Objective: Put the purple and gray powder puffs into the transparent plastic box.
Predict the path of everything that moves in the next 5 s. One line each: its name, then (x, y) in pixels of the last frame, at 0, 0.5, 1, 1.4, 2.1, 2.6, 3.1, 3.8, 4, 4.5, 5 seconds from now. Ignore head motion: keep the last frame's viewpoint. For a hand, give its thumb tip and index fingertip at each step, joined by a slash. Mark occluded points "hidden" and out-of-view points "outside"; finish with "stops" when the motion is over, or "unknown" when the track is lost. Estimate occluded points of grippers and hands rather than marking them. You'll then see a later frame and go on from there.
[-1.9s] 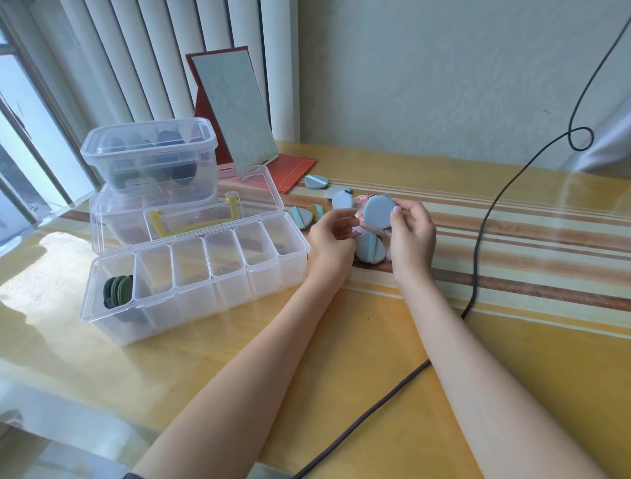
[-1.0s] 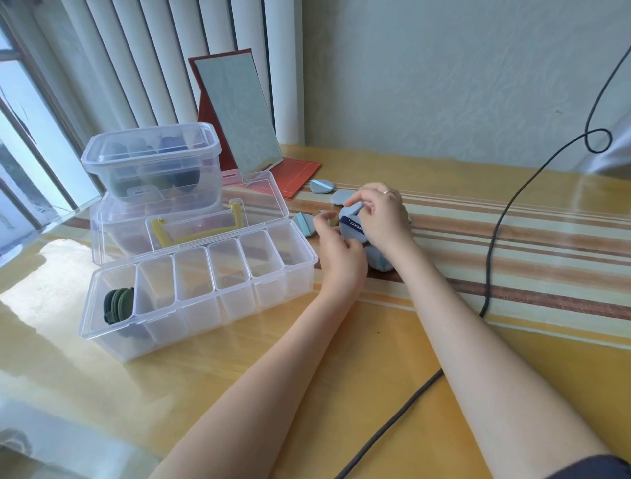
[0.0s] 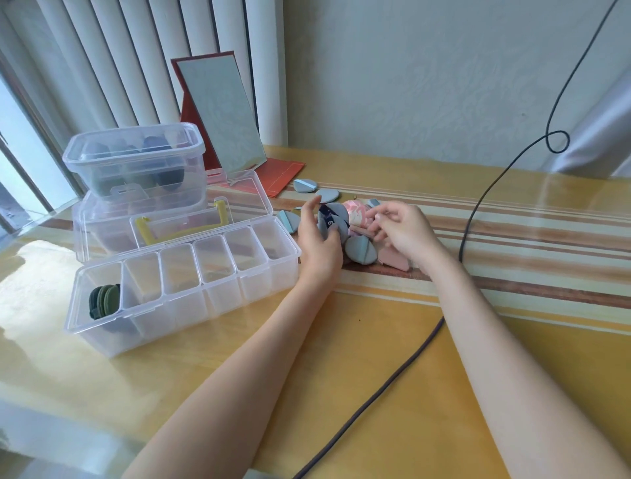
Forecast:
gray powder puff with dark ribbon: (333, 227) (337, 243) (345, 242) (339, 242) (333, 247) (325, 240) (330, 225) (331, 232) (332, 231) (322, 212) (309, 197)
gray powder puff with dark ribbon: (335, 215) (338, 237) (347, 237) (342, 236) (332, 239) (328, 236) (335, 229) (339, 234) (340, 235) (328, 214) (318, 200)
purple powder puff: (352, 233) (352, 233) (352, 233) (352, 233) (352, 233) (348, 230) (356, 208) (351, 203) (362, 222) (347, 207) (351, 201)
left hand: (331, 226)/(324, 196) (324, 256)/(328, 226) (327, 263)/(337, 218) (320, 261)/(333, 229) (322, 261)/(328, 241) (321, 254)/(318, 221) (327, 245)/(327, 216) (329, 241)/(326, 215) (329, 242)/(327, 217) (335, 213)/(330, 204) (303, 208)/(304, 187)
right hand: (383, 214)/(368, 217) (368, 233)/(360, 223) (376, 227)/(369, 227) (398, 227)/(385, 226) (381, 229)/(378, 235) (361, 226)/(342, 222) (364, 212)/(351, 207) (363, 205)/(361, 197) (355, 204)/(356, 203) (341, 191)/(347, 193) (349, 179)/(354, 181)

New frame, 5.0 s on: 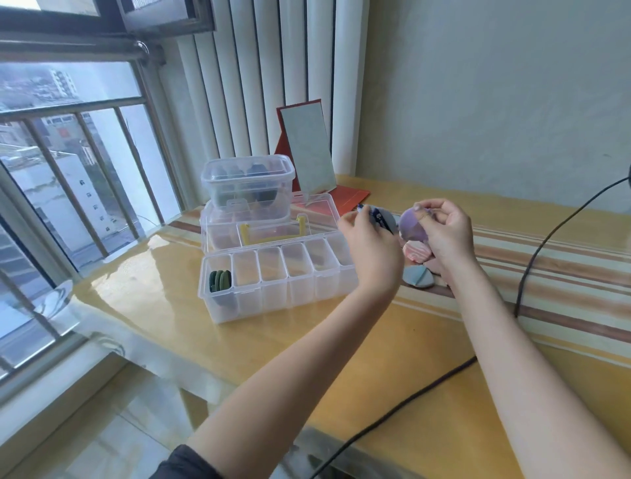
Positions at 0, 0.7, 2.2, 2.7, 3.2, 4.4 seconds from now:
gray powder puff with dark ribbon: (378, 218) (224, 226) (229, 232) (230, 234) (245, 239) (244, 273)
gray powder puff with dark ribbon: (385, 221) (230, 230) (249, 260) (242, 276) stops
purple powder puff: (414, 224) (233, 254) (235, 278) stops
left hand: (372, 226)/(374, 210) (216, 231)/(230, 214) (216, 238)/(218, 217) (218, 237)/(222, 217) (229, 248)/(241, 227) (222, 262)/(253, 269)
right hand: (413, 207)/(418, 208) (239, 254)/(230, 254) (243, 245)/(249, 242) (237, 228)/(243, 259) (245, 226)/(251, 228) (250, 268)/(244, 273)

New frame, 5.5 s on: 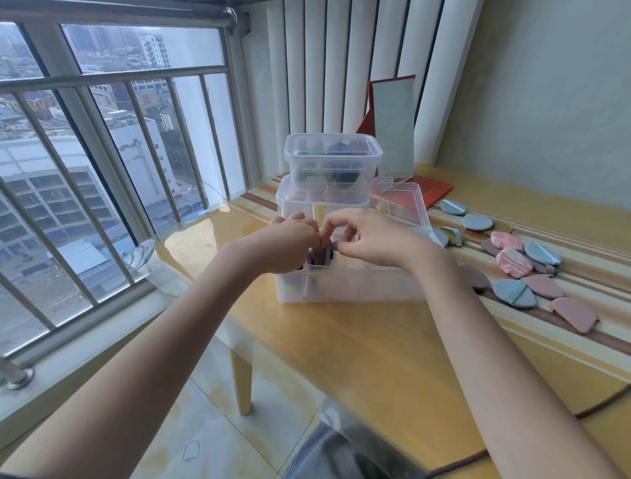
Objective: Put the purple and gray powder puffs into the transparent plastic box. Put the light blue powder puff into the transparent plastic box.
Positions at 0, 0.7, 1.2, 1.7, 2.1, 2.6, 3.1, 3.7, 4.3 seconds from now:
large light blue powder puff: (514, 293) (514, 293) (514, 293) (516, 275) (518, 263) (497, 251) (476, 243) (463, 240) (461, 237)
light blue teardrop powder puff: (542, 253) (542, 253) (542, 253) (541, 250) (542, 253) (501, 230) (471, 239) (457, 237) (454, 235)
left hand: (296, 242)/(320, 248) (306, 225)/(320, 238) (377, 219)/(391, 236) (562, 312)/(556, 300) (500, 260)/(507, 257) (479, 240)/(494, 244) (460, 245)/(454, 226) (457, 248)/(444, 226) (455, 246)/(442, 222)
right hand: (333, 242)/(320, 242) (343, 234)/(315, 252) (453, 220)/(425, 222) (546, 252)/(530, 237) (545, 255)/(542, 238) (506, 233)/(508, 235) (522, 225)/(506, 226) (478, 208)/(470, 213) (444, 208)/(461, 207)

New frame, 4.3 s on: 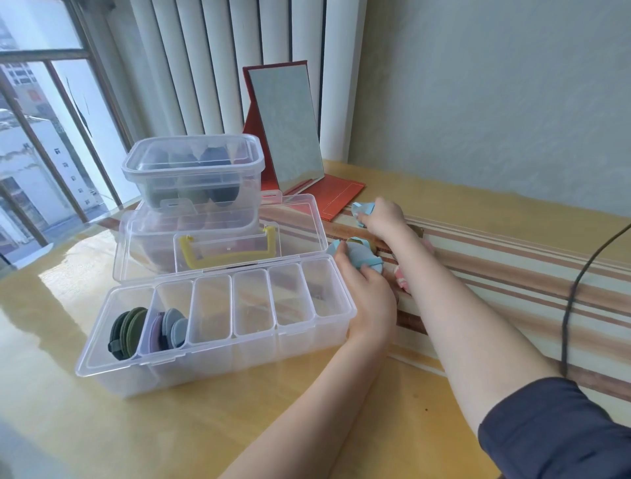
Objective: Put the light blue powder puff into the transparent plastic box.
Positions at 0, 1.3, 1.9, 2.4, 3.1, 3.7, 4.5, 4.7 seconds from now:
large light blue powder puff: (363, 259) hidden (373, 271) (379, 266) (373, 245) (142, 284) (166, 242) (181, 260)
light blue teardrop powder puff: (359, 253) hidden (369, 263) hidden hidden hidden hidden hidden
light blue ribboned powder puff: (335, 248) (335, 248) (363, 220) (365, 252) (386, 229) (251, 265) (210, 331) (222, 332)
left hand: (362, 265)/(346, 237) (381, 263)/(380, 227) (361, 267)/(360, 236) (375, 256)/(358, 245) (400, 234)/(377, 205) (192, 274)/(176, 230) (219, 236)/(190, 202) (227, 245)/(203, 212)
right hand: (355, 212)/(374, 209) (371, 216)/(369, 221) (370, 210)/(376, 197) (363, 226)/(366, 227) (389, 214)/(370, 200) (258, 240)/(263, 232) (214, 323)/(207, 321) (232, 317)/(227, 315)

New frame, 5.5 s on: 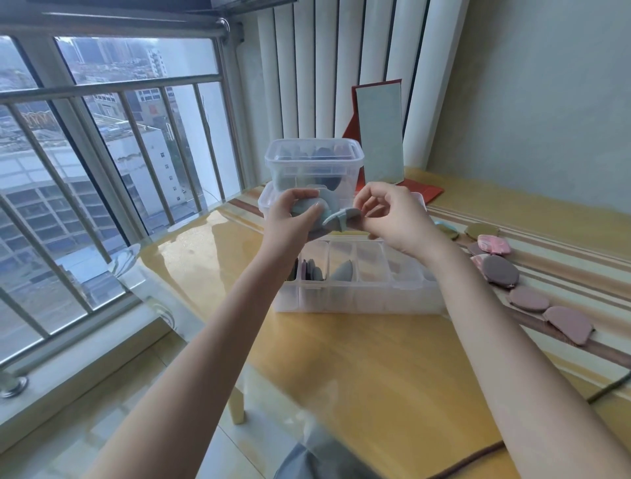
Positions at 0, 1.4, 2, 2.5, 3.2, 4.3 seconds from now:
large light blue powder puff: (309, 216) (312, 217) (311, 220) (311, 220) (312, 219) (330, 216)
light blue round powder puff: hidden (343, 210) (343, 256) (333, 264) (331, 267) (334, 270)
small light blue ribboned powder puff: (340, 217) (338, 271) stops
left hand: (320, 203)/(318, 194) (315, 211)/(322, 196) (315, 208)/(320, 202) (316, 211)/(320, 201) (316, 214)/(324, 204) (336, 221)/(340, 209)
right hand: (344, 220)/(351, 213) (356, 202)/(349, 201) (347, 247)/(334, 250) (341, 259)/(326, 248) (345, 261)/(353, 261) (344, 254)/(346, 255)

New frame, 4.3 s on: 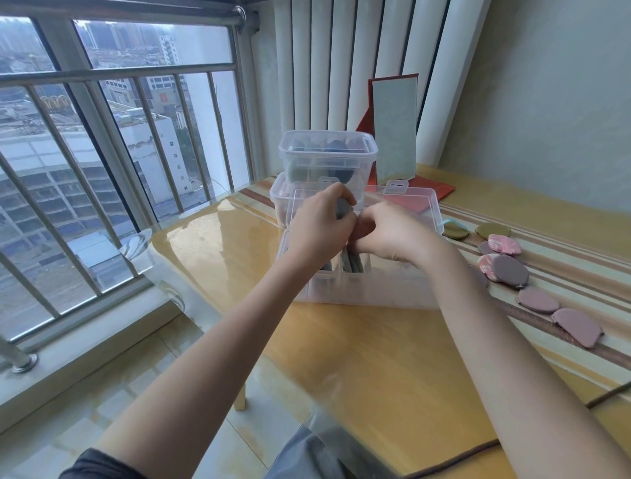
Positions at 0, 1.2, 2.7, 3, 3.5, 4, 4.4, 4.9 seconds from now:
light blue teardrop powder puff: hidden (352, 225) (365, 236) (357, 259) stops
left hand: (348, 213)/(353, 201) (347, 190)/(349, 205) (363, 194)/(352, 250) (352, 189)/(344, 240) (340, 209)/(349, 199) (340, 211)/(349, 206) (340, 216)/(347, 209) (352, 218)/(350, 193)
right hand: (355, 246)/(357, 248) (356, 214)/(360, 197) (370, 223)/(363, 223) (359, 250)/(346, 253) (349, 235)/(343, 236) (351, 260)/(343, 251) (348, 261)/(350, 250) (355, 213)/(358, 204)

